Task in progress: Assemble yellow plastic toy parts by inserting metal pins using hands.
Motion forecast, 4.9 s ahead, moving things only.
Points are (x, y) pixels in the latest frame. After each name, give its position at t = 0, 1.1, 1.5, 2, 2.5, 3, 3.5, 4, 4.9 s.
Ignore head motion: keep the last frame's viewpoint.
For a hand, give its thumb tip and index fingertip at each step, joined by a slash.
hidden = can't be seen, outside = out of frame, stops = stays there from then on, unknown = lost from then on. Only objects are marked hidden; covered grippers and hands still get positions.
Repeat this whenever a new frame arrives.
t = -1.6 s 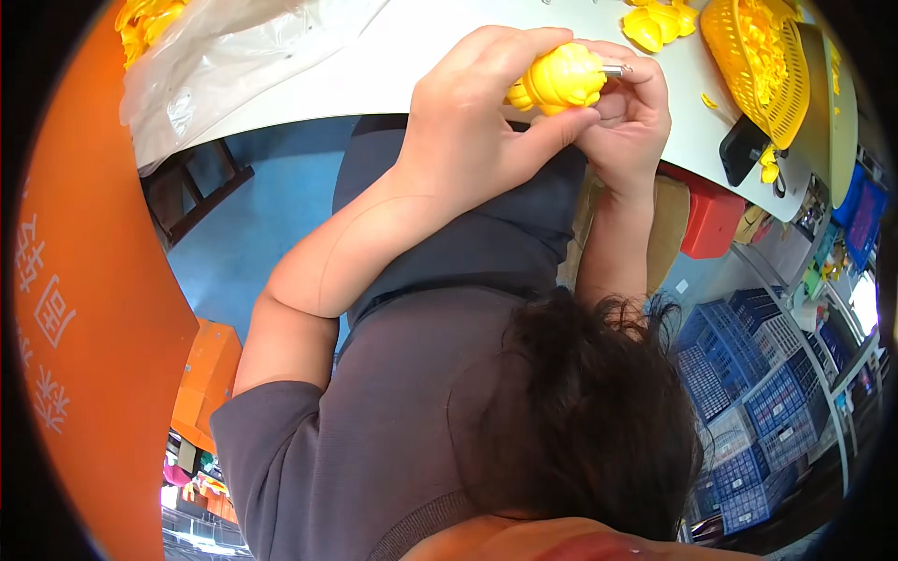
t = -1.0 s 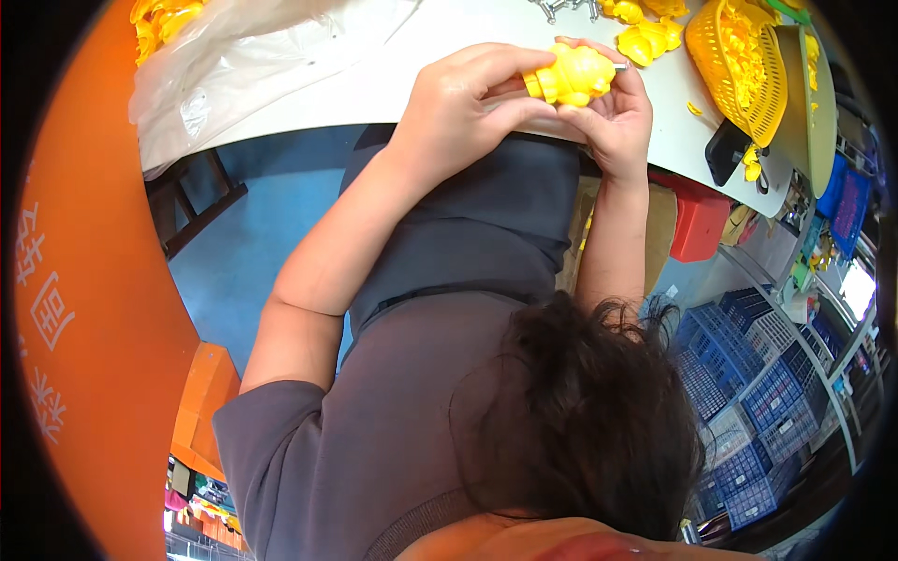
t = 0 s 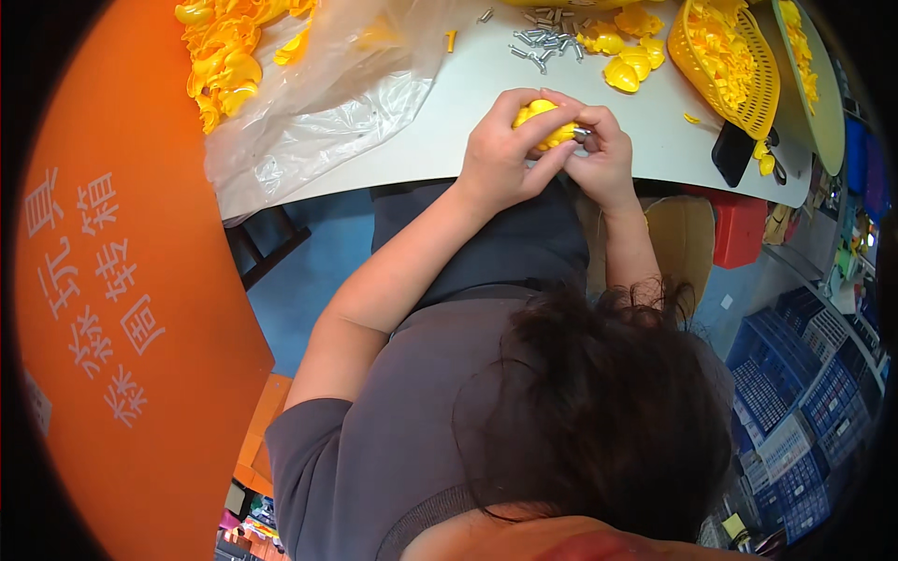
yellow toy half shell: hidden hidden hidden (511, 111) (513, 113) (526, 110) (528, 115) (535, 121) (524, 120)
small metal pin: hidden hidden hidden hidden (584, 39) (594, 61) (541, 95) (554, 101) (557, 109)
left hand: (566, 142)/(572, 111) (503, 115)/(483, 69) (246, 17)/(225, 20) (495, 131)/(496, 126) (509, 136)/(502, 126) (509, 105)/(507, 84) (503, 100)/(511, 93) (535, 111)/(527, 95) (519, 116)/(517, 90)

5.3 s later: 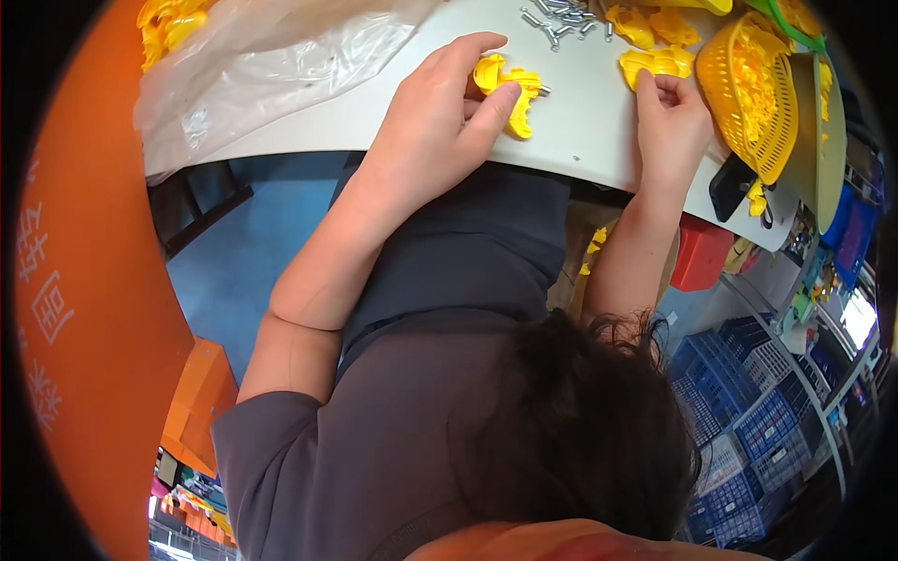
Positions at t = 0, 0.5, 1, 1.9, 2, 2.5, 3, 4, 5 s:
yellow toy half shell: (514, 93) (507, 97) (499, 90) (497, 85) (487, 88) (487, 81) (486, 82) (452, 103) (516, 117)
small metal pin: (543, 90) hidden hidden hidden hidden hidden hidden (529, 110) hidden
small curved yellow shell piece: (641, 67) (513, 70) (520, 60) (509, 53) (506, 59) (502, 44) (507, 45) (492, 100) (525, 87)
left hand: (508, 94)/(497, 57) (499, 82)/(502, 55) (476, 59)/(492, 33) (465, 51)/(480, 31) (460, 91)/(491, 36) (448, 43)/(470, 26) (463, 47)/(480, 22) (457, 93)/(466, 75) (498, 137)/(509, 79)
right hand: (634, 70)/(649, 80) (531, 73)/(522, 56) (537, 64)/(529, 44) (523, 60)/(524, 47) (514, 65)/(521, 53) (515, 50)/(523, 48) (518, 53)/(538, 49) (505, 99)/(506, 69) (541, 100)/(536, 80)

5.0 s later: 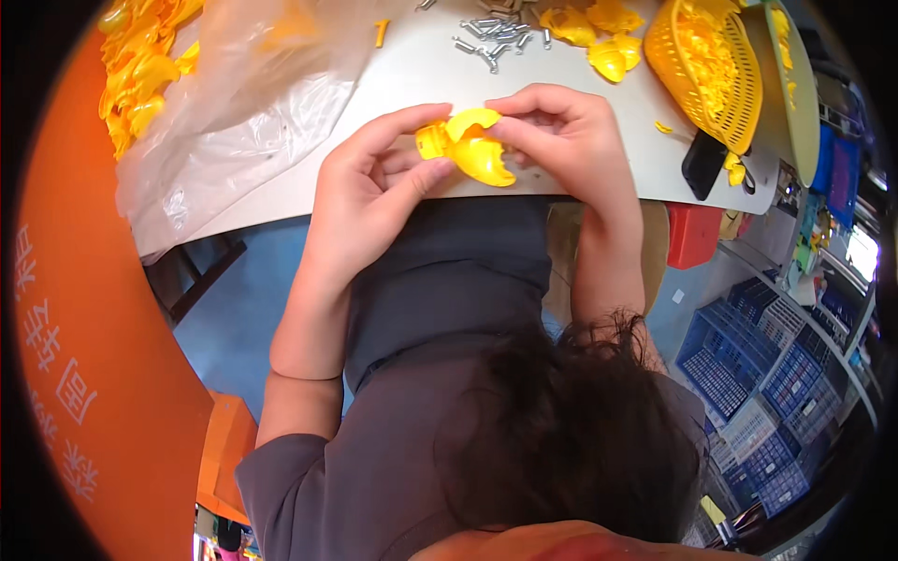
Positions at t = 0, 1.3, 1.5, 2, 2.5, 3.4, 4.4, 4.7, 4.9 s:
yellow toy half shell: (470, 151) (445, 133) (449, 135) (456, 134) (453, 136) (443, 144) (443, 142) stops
small curved yellow shell piece: (471, 121) (442, 108) (444, 110) (451, 107) (448, 108) (438, 117) (440, 114) stops
yellow toy half shell: hidden hidden hidden (678, 85) (562, 92) (551, 95) stops
handful of tiny yellow parts: hidden hidden hidden hidden hidden hidden (765, 86) (637, 102) (614, 90)
left hand: (456, 174)/(457, 114) (417, 149)/(410, 105) (420, 151)/(414, 106) (424, 153)/(416, 105) (424, 154)/(417, 105) (409, 163)/(404, 115) (414, 161)/(408, 111) stops
right hand: (493, 126)/(486, 106) (700, 62)/(708, 78) (720, 60)/(725, 71) (697, 102)/(718, 102) (550, 124)/(556, 112) (775, 73)/(779, 76) (738, 55)/(744, 71) (614, 80)/(624, 81) (614, 84)/(627, 72)

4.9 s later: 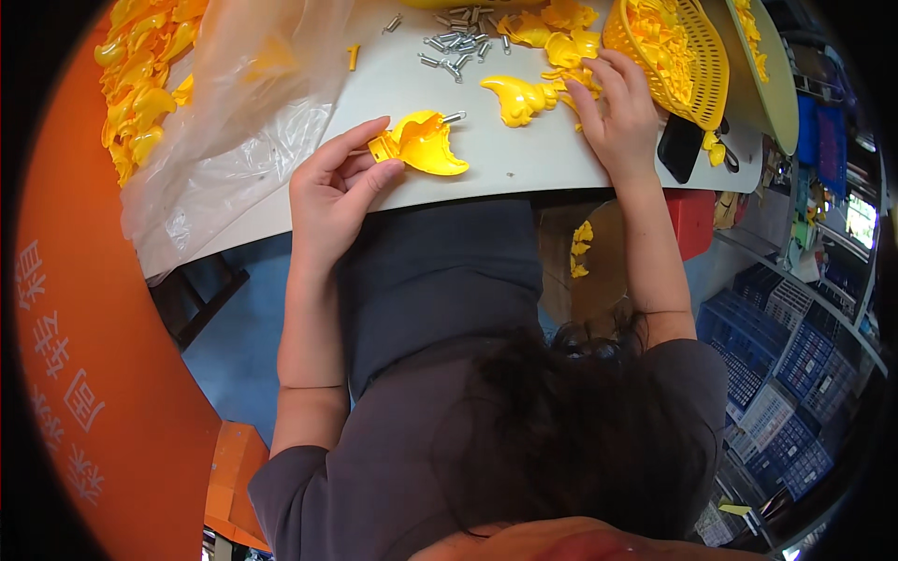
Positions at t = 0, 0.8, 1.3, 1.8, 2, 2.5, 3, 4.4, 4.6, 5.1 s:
small metal pin: (455, 118) (451, 113) (448, 110) (441, 104) (438, 105) (446, 106) (444, 111) (454, 113) stops
yellow toy half shell: (519, 98) (519, 98) (519, 98) (519, 98) (519, 98) (519, 98) (519, 98) (589, 117) (548, 118) (517, 113)
tiny yellow insert: hidden (568, 120) (561, 94) (452, 120) (444, 125) (447, 130) (449, 135) hidden hidden hidden
right hand: (579, 80)/(590, 66) (574, 126)/(582, 112) (555, 105)/(560, 98) (462, 132)/(464, 123) (459, 135)/(459, 128) (459, 141)/(462, 132) (462, 146)/(463, 134) (599, 112)/(584, 82) (562, 104)/(562, 73) (522, 113)/(563, 126)

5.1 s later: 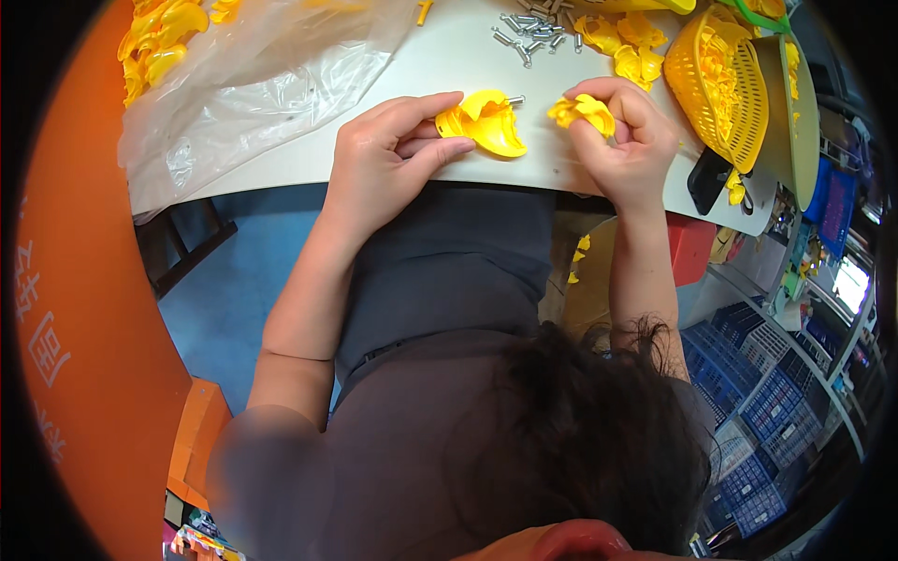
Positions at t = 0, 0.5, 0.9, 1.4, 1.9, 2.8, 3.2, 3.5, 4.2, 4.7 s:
yellow toy half shell: (483, 126) (487, 123) (475, 130) (464, 125) (471, 129) (464, 125) (485, 116) (487, 138) (498, 144) (526, 121)
small metal pin: (516, 101) (511, 102) (506, 103) (494, 95) hidden hidden (515, 72) (500, 87) (515, 108) (576, 82)
small curved yellow shell piece: (483, 101) (486, 100) (473, 105) (462, 102) hidden hidden hidden hidden hidden hidden
yellow toy half shell: (584, 114) (540, 113) (531, 107) (563, 142) (468, 122) (459, 122) (484, 113) (487, 135) (497, 143) (525, 127)
left hand: (463, 142)/(457, 100) (464, 144)/(464, 96) (454, 148)/(446, 105) (447, 144)/(436, 101) (447, 145)/(439, 94) (477, 139)/(462, 81) (488, 150)/(459, 85) (511, 177)/(458, 71) (514, 173)/(507, 88) (535, 169)/(508, 79)
right hand: (583, 115)/(623, 138) (552, 133)/(580, 120) (566, 135)/(545, 84) (576, 163)/(569, 114) (489, 154)/(475, 90) (489, 142)/(470, 85) (531, 129)/(531, 80) (524, 144)/(525, 102) (537, 146)/(532, 115) (579, 121)/(559, 96)

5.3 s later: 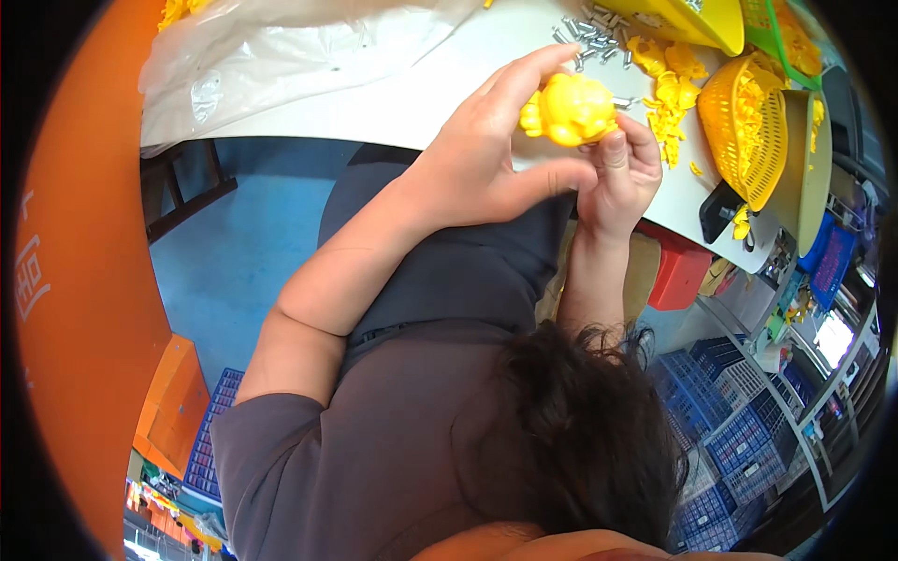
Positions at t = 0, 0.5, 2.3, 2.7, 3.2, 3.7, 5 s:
small metal pin: (623, 102) (600, 90) hidden hidden hidden hidden hidden
small metal pin: hidden hidden (577, 54) (590, 77) (565, 108) (555, 103) (566, 116)
left hand: (576, 155)/(577, 65) (601, 146)/(577, 56) (501, 67)/(506, 55) (496, 64)/(486, 55) (504, 85)/(511, 51) (501, 88)/(503, 38) (555, 111)/(524, 54)
right hand: (614, 137)/(614, 114) (608, 144)/(622, 123) (576, 68)/(592, 65) (595, 90)/(600, 89) (578, 112)/(567, 98) (567, 104)/(557, 97) (578, 118)/(573, 110)

